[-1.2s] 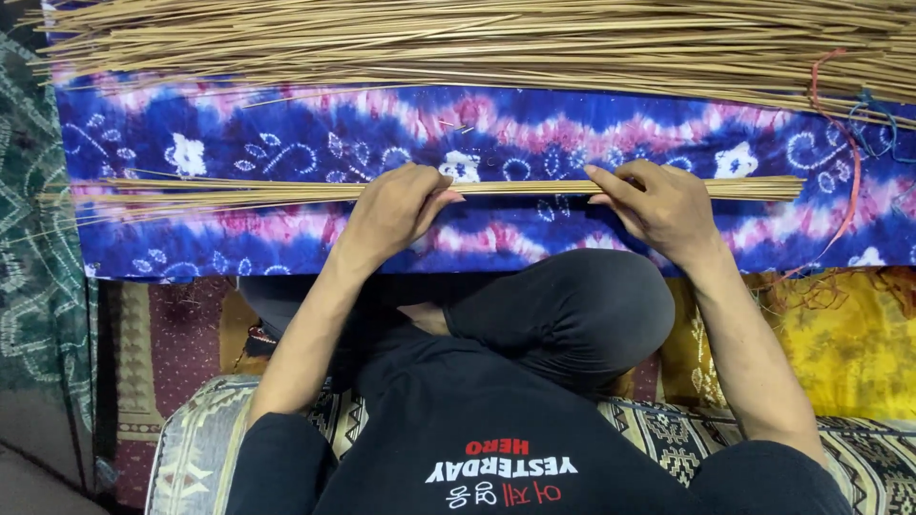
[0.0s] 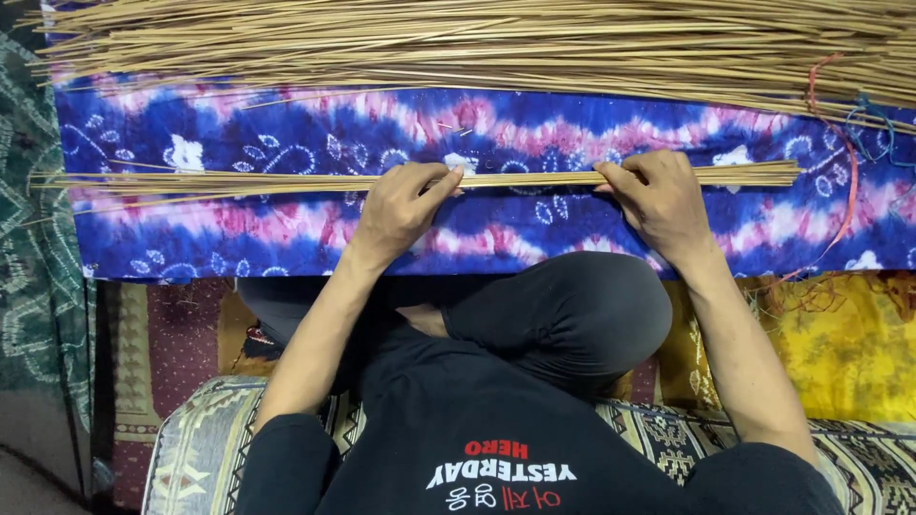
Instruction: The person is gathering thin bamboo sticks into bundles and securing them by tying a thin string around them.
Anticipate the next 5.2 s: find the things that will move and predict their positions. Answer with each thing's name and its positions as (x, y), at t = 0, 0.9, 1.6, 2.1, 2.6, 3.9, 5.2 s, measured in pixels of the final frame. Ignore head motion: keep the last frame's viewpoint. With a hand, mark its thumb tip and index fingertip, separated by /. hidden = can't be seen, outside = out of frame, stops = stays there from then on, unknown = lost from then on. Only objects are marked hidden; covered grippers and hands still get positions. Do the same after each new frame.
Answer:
single thin bamboo stick: hidden hidden hidden hidden hidden (235, 124) (265, 159)
left hand: (451, 183)/(463, 170) (453, 185)/(455, 186) (466, 186)/(472, 165) (480, 24)/(471, 13) (478, 33)/(474, 15) (526, 111)/(537, 106) (482, 131)/(484, 135)
right hand: (600, 181)/(597, 165) (594, 190)/(593, 174) (609, 181)/(611, 154) (572, 33)/(573, 15) (581, 19)/(581, 9) (564, 113)/(543, 105) (657, 97)/(637, 96)

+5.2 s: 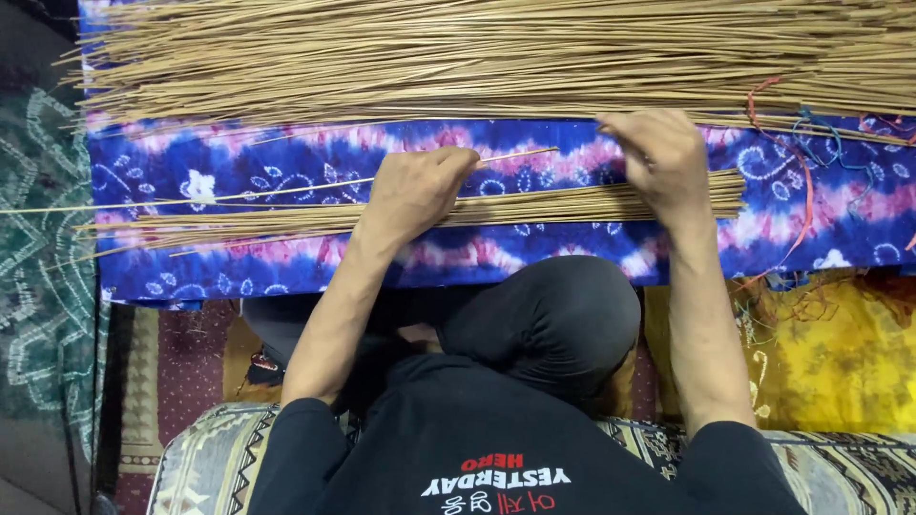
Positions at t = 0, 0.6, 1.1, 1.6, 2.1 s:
single thin bamboo stick: (279, 192) (291, 205) (299, 205) stops
left hand: (466, 163)/(468, 167) (483, 165)/(492, 164) (486, 171)/(504, 166) (487, 170)/(508, 162) (492, 175)/(499, 163)
right hand: (618, 129)/(600, 129) (556, 158)/(551, 150) (563, 158)/(570, 144) (563, 150)/(564, 161) (580, 136)/(578, 145)

